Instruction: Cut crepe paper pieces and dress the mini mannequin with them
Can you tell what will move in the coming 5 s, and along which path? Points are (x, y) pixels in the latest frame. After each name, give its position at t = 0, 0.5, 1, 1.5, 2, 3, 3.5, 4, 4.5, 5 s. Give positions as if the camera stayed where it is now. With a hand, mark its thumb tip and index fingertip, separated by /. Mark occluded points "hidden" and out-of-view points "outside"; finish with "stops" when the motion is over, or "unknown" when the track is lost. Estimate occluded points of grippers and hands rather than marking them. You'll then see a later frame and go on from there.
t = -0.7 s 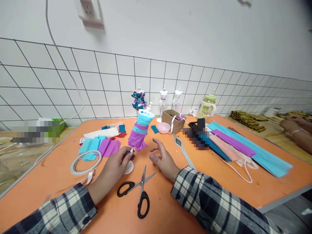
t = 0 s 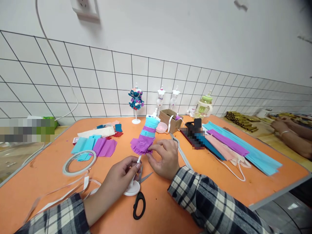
left hand: (139, 164)/(140, 169) (140, 166)/(140, 172) (140, 167)/(141, 171) (140, 168)/(140, 171) (141, 166)/(141, 169) (146, 170)/(143, 172) (141, 165)/(143, 170) (142, 166)/(144, 172) (144, 166)/(144, 170) (145, 167)/(145, 170)
right hand: (148, 153)/(149, 150) (150, 151)/(151, 152) (154, 150)/(155, 151) (154, 151)/(151, 147) (152, 148)/(153, 147) (153, 147)/(156, 132) (159, 143)/(166, 132) (153, 151)/(148, 152) (153, 152)/(152, 153) (155, 148)/(154, 148)

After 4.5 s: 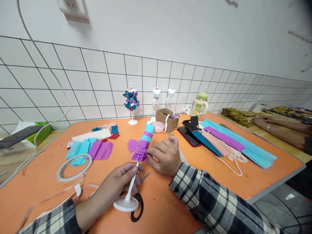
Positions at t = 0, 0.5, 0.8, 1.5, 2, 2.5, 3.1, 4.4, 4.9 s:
left hand: (140, 167)/(141, 172) (141, 168)/(142, 171) (138, 166)/(141, 170) (135, 169)/(138, 176) (135, 166)/(134, 178) (135, 167)/(138, 174) (136, 166)/(139, 171) (141, 169)/(139, 176) (139, 167)/(142, 170)
right hand: (149, 152)/(148, 154) (151, 148)/(150, 149) (150, 148)/(151, 144) (147, 150)/(156, 146) (146, 152)/(153, 140) (144, 155)/(147, 140) (148, 155)/(147, 137) (149, 154)/(150, 156) (149, 150)/(156, 146)

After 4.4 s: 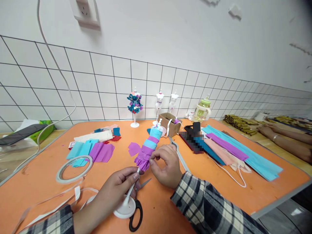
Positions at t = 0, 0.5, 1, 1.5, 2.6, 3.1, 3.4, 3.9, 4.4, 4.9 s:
mini mannequin in blue and purple striped dress: (145, 155) (144, 153) (146, 155) (144, 153) (144, 153) (145, 152) (143, 152) (142, 151) (138, 151) (132, 150)
left hand: (143, 174)/(140, 181) (141, 172)/(143, 176) (139, 176)/(143, 182) (140, 173)/(142, 178) (141, 171)/(143, 176) (139, 172)/(141, 180) (139, 171)/(142, 175) (141, 172)/(141, 172) (139, 171)/(138, 169) (135, 168)/(132, 166)
right hand: (152, 159)/(152, 161) (151, 155)/(159, 151) (150, 154)/(160, 151) (147, 160)/(150, 162) (148, 161)/(148, 159) (146, 165)/(142, 157) (150, 163)/(145, 156) (147, 166)/(141, 158) (147, 168)/(142, 152) (151, 159)/(154, 140)

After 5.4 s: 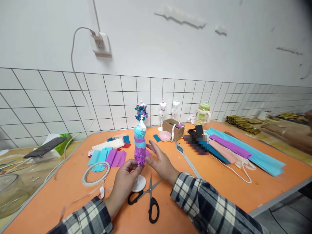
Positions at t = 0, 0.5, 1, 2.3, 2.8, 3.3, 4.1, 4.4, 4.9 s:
mini mannequin in blue and purple striped dress: (140, 151) (138, 151) (136, 147) (139, 151) (133, 153) (140, 153) (164, 130) stops
left hand: (143, 164)/(140, 167) (142, 165)/(138, 168) (141, 163)/(137, 166) (142, 163)/(138, 168) (137, 162)/(135, 164) (136, 170)/(137, 167) unknown
right hand: (145, 159)/(149, 140) (140, 150)/(137, 152) (140, 149)/(137, 147) (138, 156)/(140, 147) (139, 161)/(140, 151) (138, 168)/(138, 167) (162, 139)/(163, 144) (160, 139)/(160, 143) (169, 147)/(166, 145)

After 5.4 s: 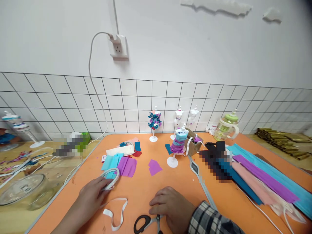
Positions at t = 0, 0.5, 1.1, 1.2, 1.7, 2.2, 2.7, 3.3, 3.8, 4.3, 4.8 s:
black-handled scissors: (157, 219) (168, 201) (158, 195) (157, 194) (154, 199) (153, 201) (153, 201) (156, 206) (161, 187) (166, 174) (166, 172)
roll of white double-sided tape: (109, 179) (101, 177) (97, 175) (97, 179) (99, 182) stops
dark teal crepe paper piece: (168, 149) (168, 149) (168, 149) (168, 149) (168, 149) (168, 149) (168, 149) (151, 163) (127, 183) (135, 203) (134, 204)
dark teal crepe paper piece: (137, 146) (137, 146) (137, 146) (137, 146) (137, 146) (138, 144) (134, 147) (127, 152) stops
left hand: (105, 188)/(112, 182) (98, 179)/(97, 171) (105, 179)/(106, 166) (109, 179)/(108, 167) (125, 156)/(126, 156) (140, 145)/(138, 141) (143, 145)/(143, 140) (164, 152)/(164, 147) (123, 172)/(131, 177) (133, 205)/(140, 188) (135, 199)/(139, 192)
right hand: (164, 218)/(149, 213) (173, 190)/(163, 190) (165, 212)/(157, 214) (164, 216)/(157, 216) (166, 211)/(166, 199) (163, 209)/(162, 198) (164, 212)/(162, 200) (172, 214)/(165, 203) (174, 198)/(168, 191) (172, 187)/(167, 176) (172, 185)/(167, 175)

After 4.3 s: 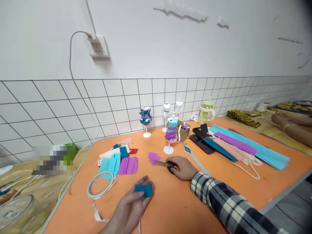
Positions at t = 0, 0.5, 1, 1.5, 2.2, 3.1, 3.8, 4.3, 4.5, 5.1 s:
black-handled scissors: (165, 164) (166, 163) (168, 172) (171, 167) (167, 166) (164, 172) (162, 169) (157, 175) (162, 173) (164, 173)
dark teal crepe paper piece: (144, 190) (142, 193) (142, 193) (143, 191) (140, 190) (158, 180) (144, 175) (139, 172) (157, 181) (160, 185)
left hand: (142, 191)/(145, 177) (143, 186)/(145, 181) (149, 195)/(149, 182) (150, 192)/(142, 191) (147, 190)/(143, 176) (159, 179)/(152, 166) (149, 172)/(147, 174) (149, 177)/(139, 178) (164, 189)/(157, 177) (160, 185)/(161, 186)
right hand: (173, 170)/(166, 162) (172, 168)/(166, 161) (178, 173)/(170, 166) (179, 171)/(172, 166) (173, 173)/(170, 168) (161, 183)/(161, 170) (158, 181)/(160, 174) (154, 188)/(155, 177) (159, 190)/(159, 175) (159, 187)/(161, 173)

